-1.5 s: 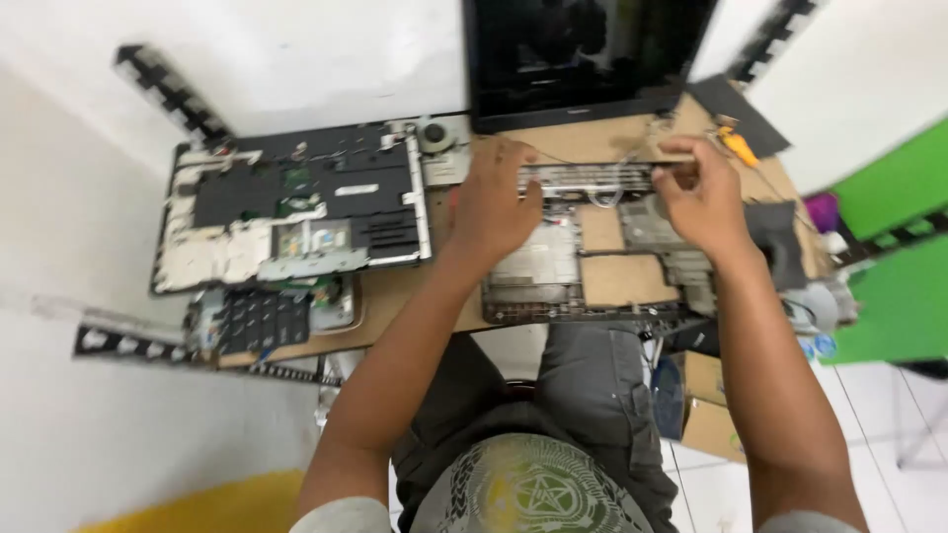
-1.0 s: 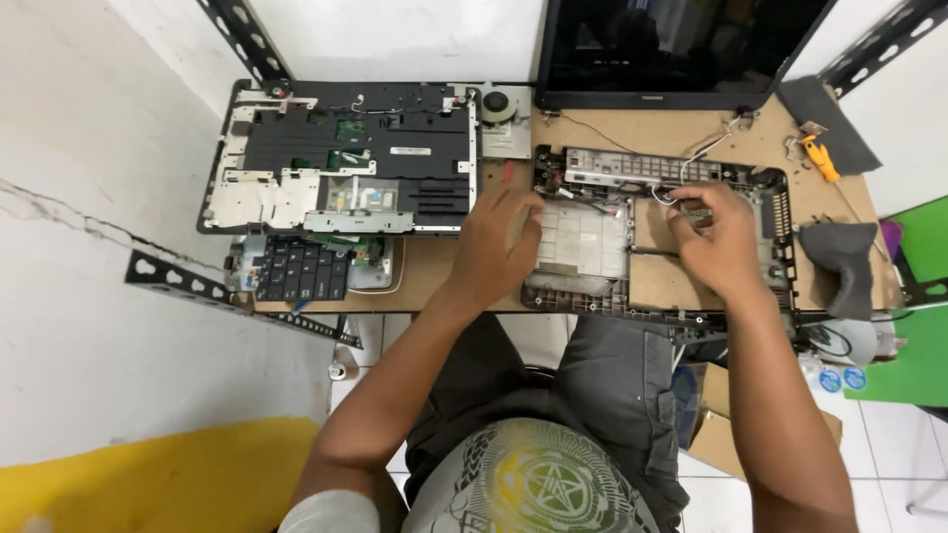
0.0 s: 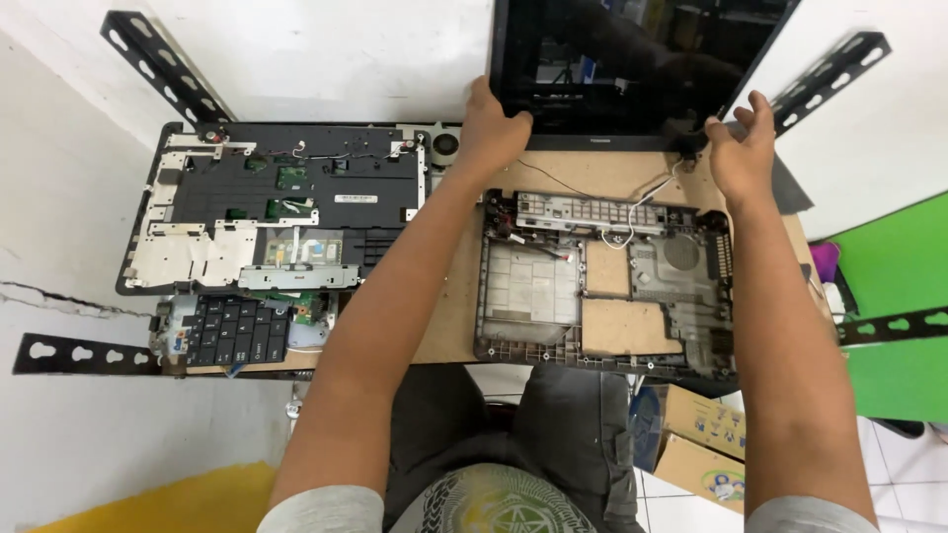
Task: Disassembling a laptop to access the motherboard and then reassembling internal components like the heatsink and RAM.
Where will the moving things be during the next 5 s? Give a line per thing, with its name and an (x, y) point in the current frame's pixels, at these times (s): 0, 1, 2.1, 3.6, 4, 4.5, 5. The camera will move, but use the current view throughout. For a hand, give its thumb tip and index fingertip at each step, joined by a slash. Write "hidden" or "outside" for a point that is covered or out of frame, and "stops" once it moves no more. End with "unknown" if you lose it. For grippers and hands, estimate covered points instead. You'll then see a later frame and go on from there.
black laptop screen: (622, 67) (660, 103) (656, 110) (640, 109) (641, 109) (645, 118) (642, 128)
left hand: (521, 116)/(500, 80) (509, 142)/(486, 94) (511, 154)/(490, 104) (516, 149)/(490, 115) (513, 148)/(493, 113) (512, 150)/(500, 117) (492, 134)/(493, 116)
right hand: (716, 117)/(755, 95) (748, 163)/(796, 118) (738, 180)/(781, 143) (711, 206)/(776, 133) (700, 205)/(731, 160) (707, 211)/(715, 178) (709, 208)/(723, 183)

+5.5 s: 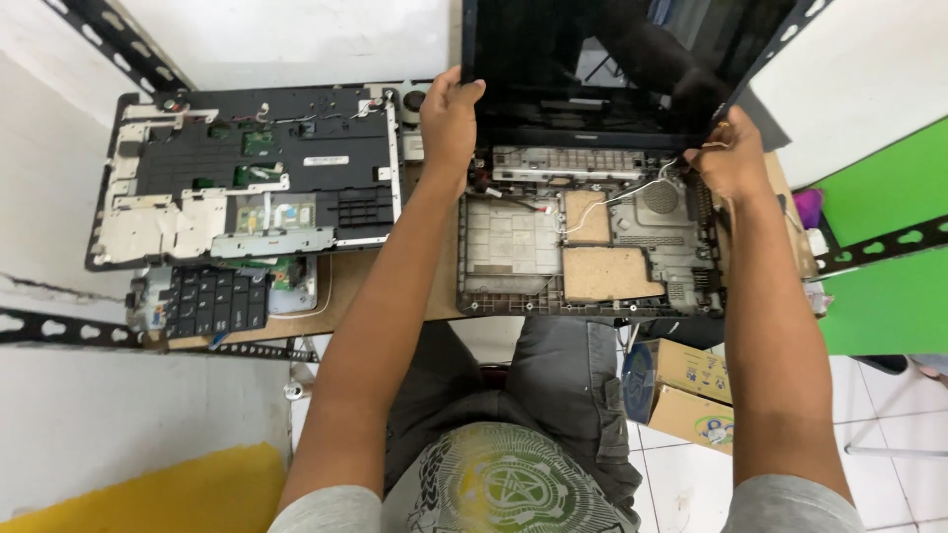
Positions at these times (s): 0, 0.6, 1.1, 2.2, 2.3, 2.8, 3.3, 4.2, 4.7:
black laptop screen: (610, 65) (608, 51) (596, 43) (599, 47) (599, 48) (597, 48) (592, 50) (604, 54) (603, 61)
left hand: (479, 82)/(462, 66) (478, 73)/(477, 79) (461, 64)/(463, 82) (463, 62)/(462, 80) (463, 59)/(464, 80) (465, 69)/(465, 79) (471, 86)/(466, 76) (489, 90)/(476, 82) (487, 89)/(480, 74)
right hand: (686, 151)/(701, 124) (682, 142)/(693, 106) (702, 130)/(717, 63) (695, 144)/(714, 72) (702, 143)/(709, 75) (702, 142)/(709, 72) (698, 141)/(712, 74) (692, 140)/(700, 109) (680, 150)/(693, 117)

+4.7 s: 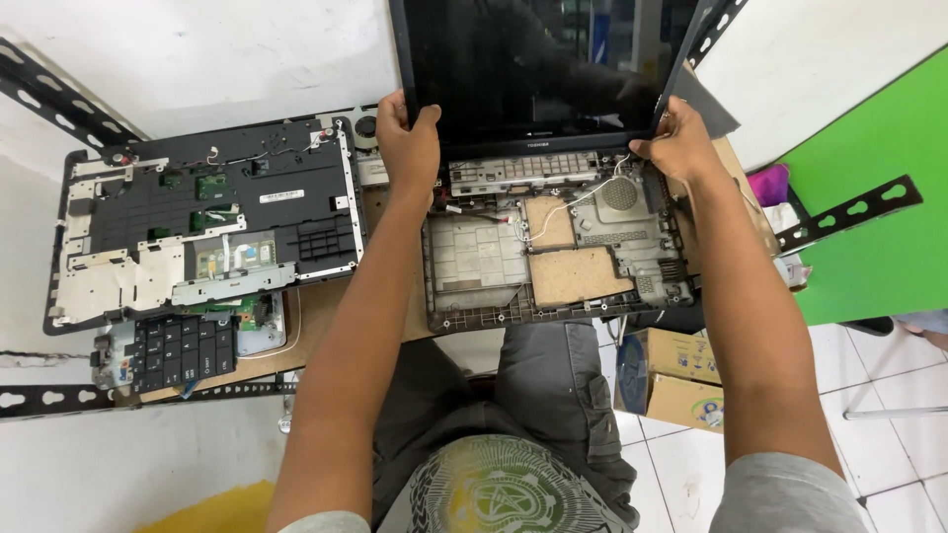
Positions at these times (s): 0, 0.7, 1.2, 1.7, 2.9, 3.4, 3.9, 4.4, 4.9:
orange-handled screwdriver: hidden hidden hidden (681, 121) (758, 140) (813, 121) (868, 116) (809, 186) (825, 166)
left hand: (430, 107)/(422, 94) (434, 108)/(418, 86) (417, 89)/(416, 126) (415, 92)/(427, 110) (420, 89)/(430, 102) (420, 93)/(428, 109) (422, 93)/(426, 118) (421, 97)/(431, 103) (423, 95)/(433, 101)
right hand: (631, 145)/(639, 111) (633, 144)/(645, 121) (632, 143)/(643, 118) (660, 136)/(664, 105) (760, 158)/(764, 136) (811, 130)/(816, 122) (849, 126)/(848, 129) (788, 187)/(780, 188) (807, 178)/(806, 172)

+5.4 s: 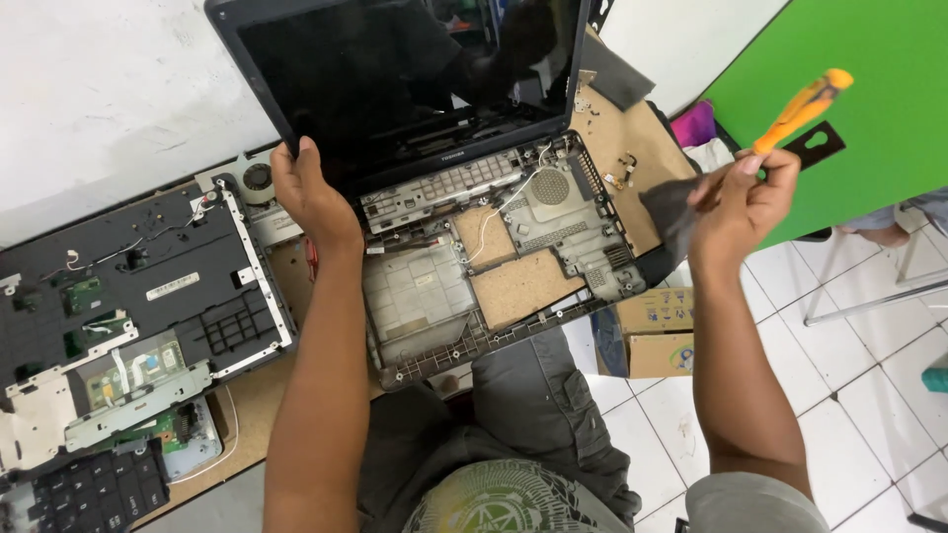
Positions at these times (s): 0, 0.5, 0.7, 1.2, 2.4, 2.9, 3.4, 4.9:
black laptop screen: (415, 80) (425, 84) (428, 81) (420, 84) (390, 38) (436, 67) (441, 65) (396, 73)
laptop bottom case: (496, 253) (496, 253) (494, 254) (489, 252) (500, 217) (490, 237) stops
orange-handled screwdriver: (773, 136) (680, 256) (661, 250) (656, 233) (697, 133) (650, 210) (682, 215) (706, 127)
dark gray foam pad: (670, 212) (670, 212) (670, 212) (670, 212) (670, 212) (670, 212) (718, 238) (661, 208)
left hand: (303, 143)/(312, 175) (304, 143)/(318, 152) (302, 144)/(315, 151) (285, 149)/(298, 174) (268, 153)/(256, 151) (291, 150)/(296, 152) (307, 135)/(312, 158) (307, 138)/(306, 141)
right hand: (755, 155)/(745, 167) (689, 269)/(671, 272) (646, 265)/(638, 262) (643, 248)/(632, 258) (698, 183)/(690, 178) (658, 242)/(660, 243) (683, 240)/(684, 232) (699, 145)/(697, 164)

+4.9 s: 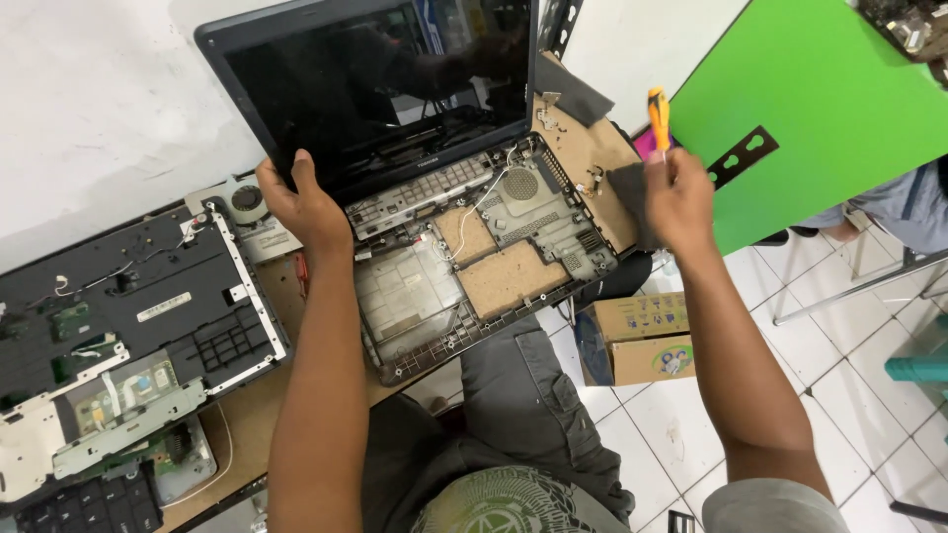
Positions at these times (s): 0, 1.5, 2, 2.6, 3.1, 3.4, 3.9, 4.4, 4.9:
black laptop screen: (388, 86) (373, 83) (372, 82) (337, 133) stops
orange-handled screwdriver: (661, 136) (672, 95) (693, 86) (600, 94) (542, 108) (536, 111) (533, 124) (523, 133) (524, 130)
left hand: (299, 155)/(299, 158) (309, 150)/(294, 145) (310, 155)/(262, 141) (459, 206)/(457, 174) (464, 209)/(467, 197) (470, 215)/(468, 215) (479, 230)/(466, 233) (485, 240)/(459, 243) (483, 245)/(458, 245)
right hand: (656, 152)/(656, 170) (653, 110)/(641, 113) (671, 99)/(658, 103) (581, 107)/(568, 112) (527, 124)/(515, 128) (514, 132)/(510, 138) (512, 142)/(509, 148) (500, 153)/(500, 158) (501, 153)/(500, 157)

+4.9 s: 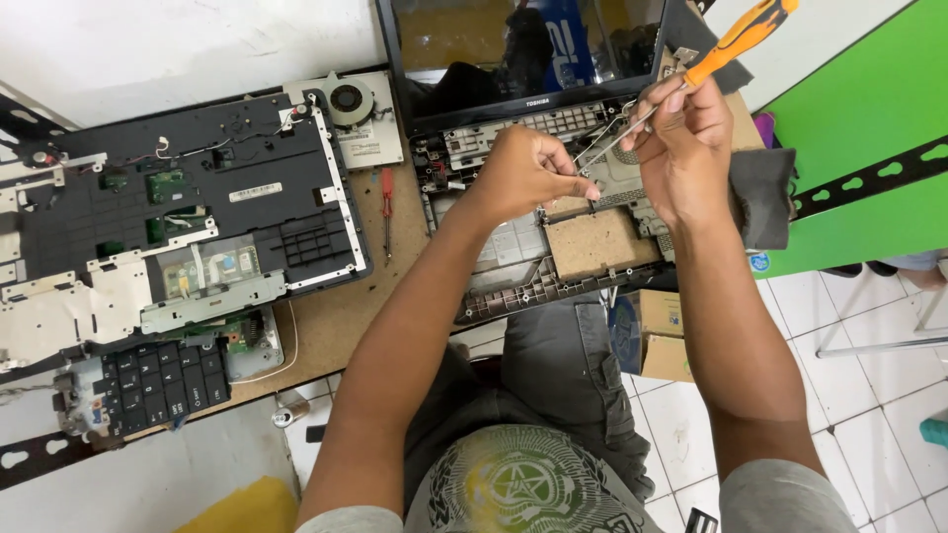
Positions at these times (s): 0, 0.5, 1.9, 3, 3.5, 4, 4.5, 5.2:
black laptop screen: (526, 50) (526, 50) (526, 50) outside outside outside outside outside
orange-handled screwdriver: (699, 71) (688, 84) (707, 71) (814, 60) (812, 53) (777, 42) (759, 47) (738, 38)
left hand: (602, 195)/(571, 190) (598, 200)/(564, 194) (568, 121)/(569, 155) (410, 38)/(402, 43) (401, 41)/(409, 49) stops
right hand: (661, 94)/(657, 99) (644, 108)/(634, 116) (615, 123)/(610, 123) (724, 82)/(722, 78) (721, 81)/(719, 75) (702, 80)/(695, 80) (690, 85)/(685, 90) (674, 86)/(669, 90)

